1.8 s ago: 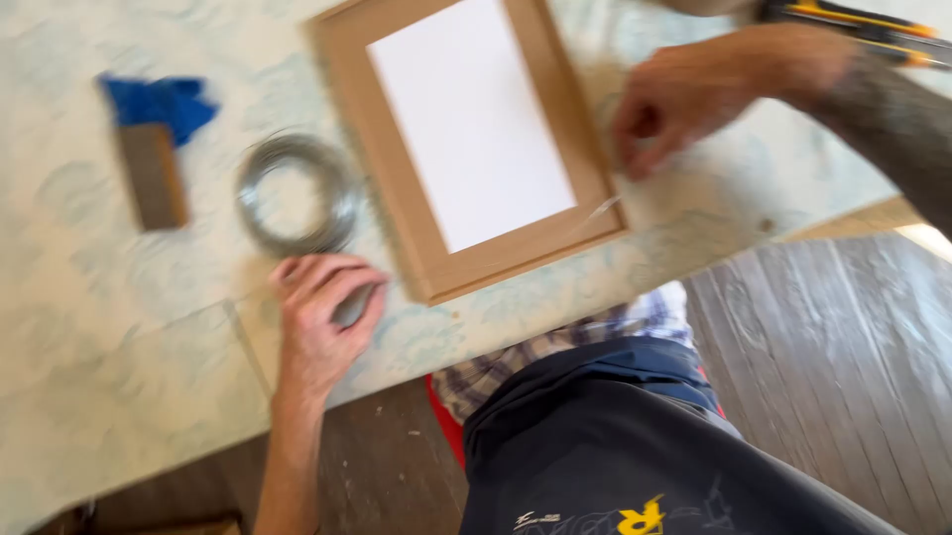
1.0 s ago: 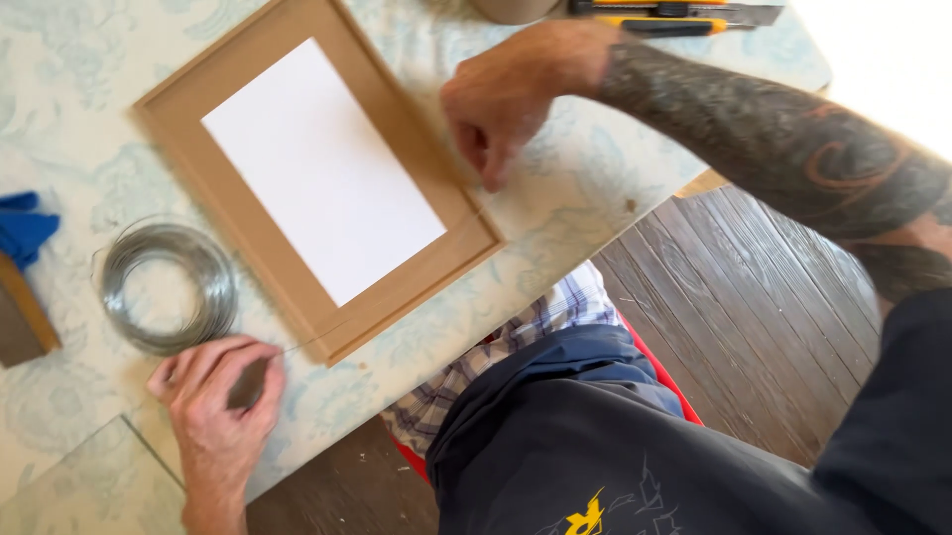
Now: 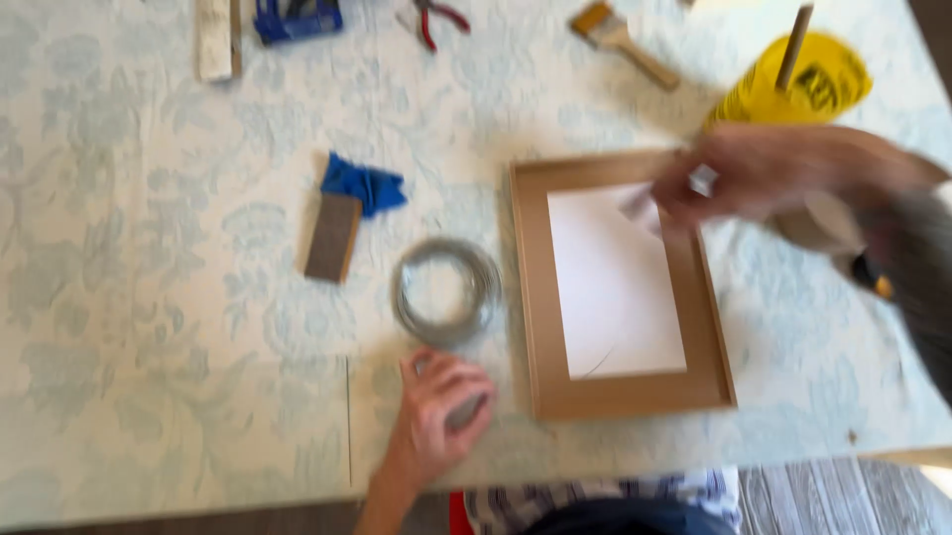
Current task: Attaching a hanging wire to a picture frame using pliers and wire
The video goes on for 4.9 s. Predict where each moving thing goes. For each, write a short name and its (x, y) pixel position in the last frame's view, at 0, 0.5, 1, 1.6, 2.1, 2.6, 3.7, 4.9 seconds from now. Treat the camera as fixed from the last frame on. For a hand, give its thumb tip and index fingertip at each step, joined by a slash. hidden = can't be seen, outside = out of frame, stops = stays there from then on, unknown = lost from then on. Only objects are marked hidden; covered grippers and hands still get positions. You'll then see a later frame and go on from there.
red-handled pliers: (433, 18) (424, 21) (725, 95) (603, 414) (578, 398) (543, 407) (491, 363) (547, 303)
length of thin silver wire: (604, 358) (596, 243) (580, 261) (562, 280) (541, 247) (536, 250) (502, 260) (475, 209)
left hand: (495, 401)/(495, 394) (474, 385)/(468, 384) (499, 376)/(495, 367) (493, 358)/(490, 359) (489, 359)/(486, 363) (492, 358)/(488, 358) (488, 356)/(479, 357) (484, 353)/(480, 346)
right hand: (667, 217)/(650, 224) (447, 41)/(452, 19) (691, 118)/(646, 129) (588, 410)/(617, 412) (603, 408)/(565, 373) (568, 414)/(543, 385) (519, 358)/(540, 361) (491, 310)/(492, 303)

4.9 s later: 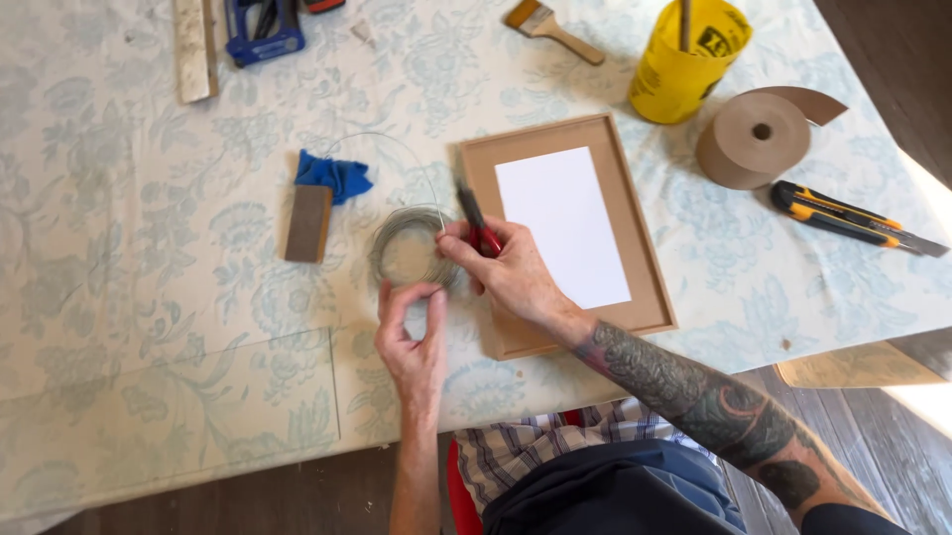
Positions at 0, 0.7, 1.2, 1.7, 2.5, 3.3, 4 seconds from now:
red-handled pliers: (478, 223) (553, 288) (765, 269) (789, 268) stops
coil of silver wire: (415, 251) (388, 222) stops
length of thin silver wire: (414, 158) (531, 175) (599, 257) (606, 293) (571, 321) stops
left hand: (445, 293)/(441, 287) (507, 230)/(537, 235) (557, 285)/(560, 271) (535, 330)/(535, 324) (472, 323)/(473, 304) (480, 319)/(461, 305) (476, 321)/(443, 302)
right hand: (438, 243)/(441, 240) (530, 297)/(528, 290) (768, 271)/(775, 255) (658, 251)/(658, 232) (661, 289)/(668, 295) (658, 291)/(660, 283) (655, 299)/(662, 278)

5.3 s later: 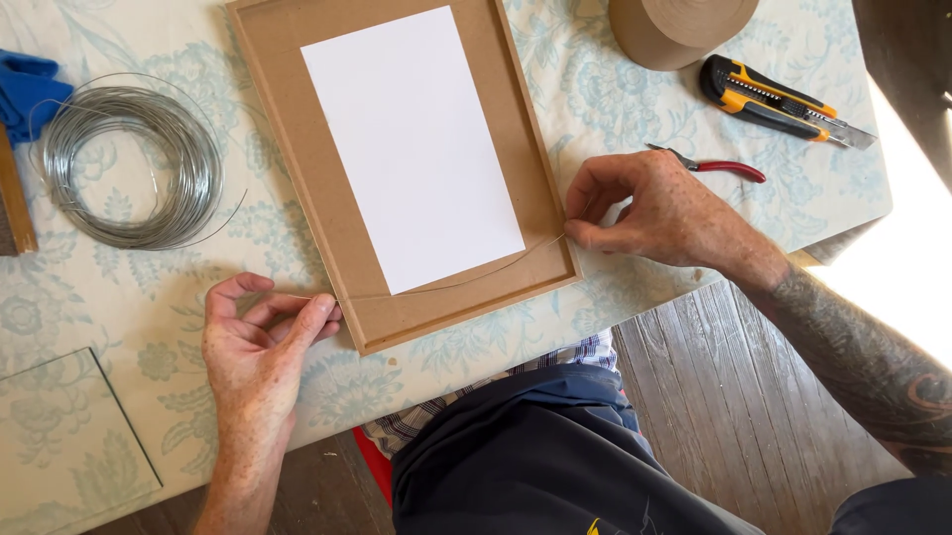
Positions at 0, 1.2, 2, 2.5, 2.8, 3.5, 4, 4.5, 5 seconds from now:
red-handled pliers: (705, 165) (705, 165) (705, 165) (697, 198) (615, 238) (575, 266) (573, 257) (553, 289) (522, 298)
length of thin silver wire: (458, 282) (507, 199) (568, 231) (599, 202) (621, 201) (605, 198) (631, 170) (580, 244) (628, 288)
left hand: (322, 304)/(269, 285) (347, 399)/(339, 382) (571, 268)/(562, 207) (606, 298)/(609, 210) (616, 321)/(621, 224) (583, 301)/(578, 206) (663, 297)/(636, 244) (657, 357)/(652, 346) (589, 363)/(582, 349)
right hand: (573, 232)/(575, 230) (577, 133)/(585, 129) (668, 225)/(701, 170) (718, 220)/(690, 205) (647, 272)/(603, 232) (613, 300)/(577, 268) (767, 336)/(636, 165) (693, 284)/(615, 211) (647, 285)/(611, 269)

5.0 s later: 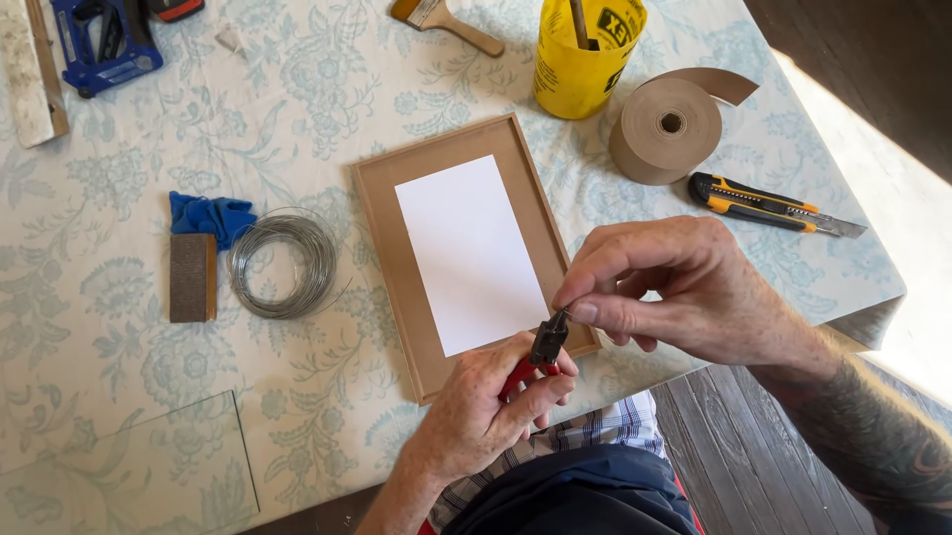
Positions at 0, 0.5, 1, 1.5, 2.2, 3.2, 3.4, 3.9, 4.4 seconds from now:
red-handled pliers: (541, 354) (544, 353) (542, 353) (544, 350) (547, 353) (521, 341) (519, 337) (535, 355) (559, 396)
length of thin silver wire: (583, 324) (583, 336) (589, 332) (583, 337) (575, 328) (639, 308) (585, 282) (581, 317) (594, 368)
left hand: (569, 381)/(570, 377) (569, 383)/(571, 376) (571, 379)/(569, 386) (571, 379)/(574, 367) (570, 378)/(571, 372) (546, 357)/(544, 354) (545, 351)/(538, 352) (557, 365)/(533, 370) (581, 423)/(560, 362)
right hand: (577, 313)/(559, 305) (574, 313)/(563, 310) (570, 312)/(556, 305) (574, 310)/(563, 310) (579, 309)/(564, 311) (594, 343)/(587, 291) (562, 331)/(576, 317) (608, 331)/(588, 313) (595, 330)/(585, 337)

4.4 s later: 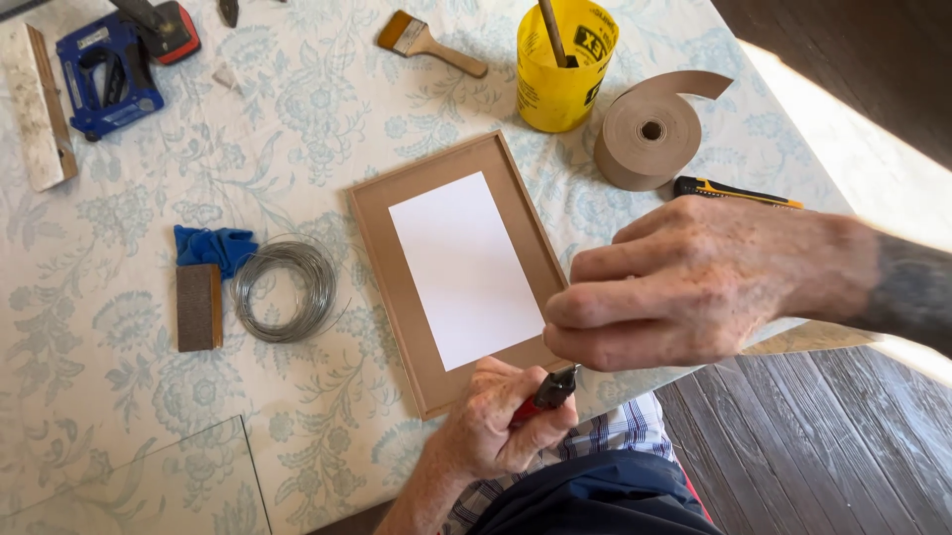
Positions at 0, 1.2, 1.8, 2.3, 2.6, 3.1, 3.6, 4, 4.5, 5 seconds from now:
red-handled pliers: (546, 395) (530, 351) (523, 348) (523, 343) (524, 348) (531, 351) (538, 351) (532, 350) stops
length of thin silver wire: (577, 366) (578, 313) (557, 321) (567, 331) (571, 316) (563, 323) (560, 310) (557, 300) (640, 312) (601, 313)
left hand: (572, 422)/(544, 362) (555, 362)/(541, 361) (540, 359)/(522, 357) (542, 355)/(521, 350) (541, 357)/(522, 368) (552, 361)/(530, 366) (555, 360)/(539, 357) (551, 360)/(526, 369) (551, 362)/(534, 358) (547, 360)/(522, 370)
right hand: (574, 329)/(564, 336) (564, 340)/(557, 304) (565, 334)/(549, 302) (565, 321)/(585, 358) (560, 334)/(549, 302) (574, 340)/(563, 307) (576, 315)/(571, 343) (577, 333)/(571, 299) (585, 328)/(569, 334) (573, 349)/(565, 303)

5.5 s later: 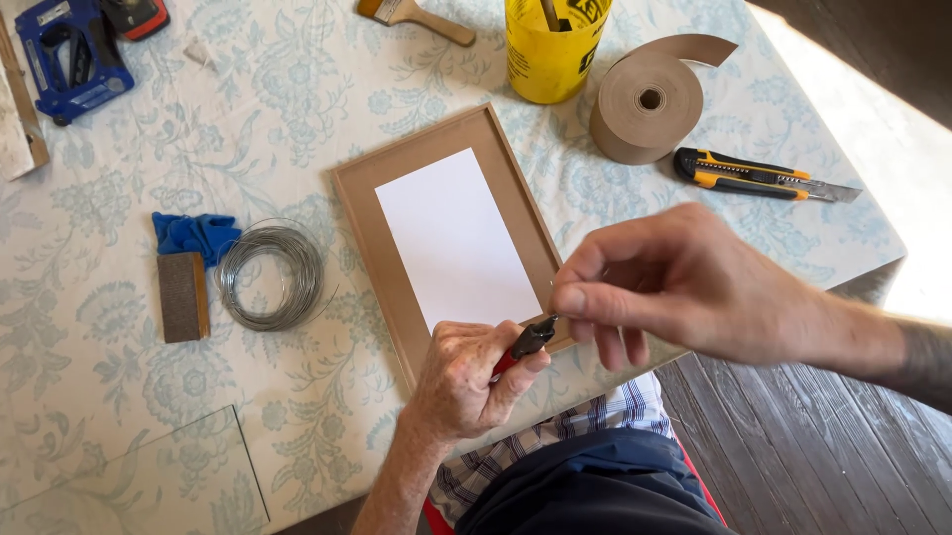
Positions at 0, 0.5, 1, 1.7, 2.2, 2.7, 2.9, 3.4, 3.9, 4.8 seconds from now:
red-handled pliers: (528, 342) (527, 342) (533, 344) (534, 343) (528, 340) (530, 348) (527, 345) (534, 345) (527, 341) (556, 302)
length of thin silver wire: (558, 309) (562, 311) (610, 309) (572, 318) (571, 323) (571, 330) (622, 314) (573, 323) (564, 311) (604, 257)
left hand: (545, 354)/(517, 363) (546, 356)/(518, 365) (550, 360)/(535, 352) (549, 356)/(529, 350) (544, 355)/(517, 361) (545, 357)/(534, 348) (542, 358)/(517, 362) (550, 359)/(532, 352) (545, 359)/(523, 358) (492, 329)/(519, 295)
right hand: (571, 317)/(560, 328) (608, 335)/(562, 293) (586, 375)/(575, 353) (571, 306)/(582, 340) (584, 333)/(564, 291) (575, 337)/(599, 374) (577, 359)/(564, 312) (580, 321)/(585, 342) (584, 334)/(564, 296) (538, 313)/(534, 344)

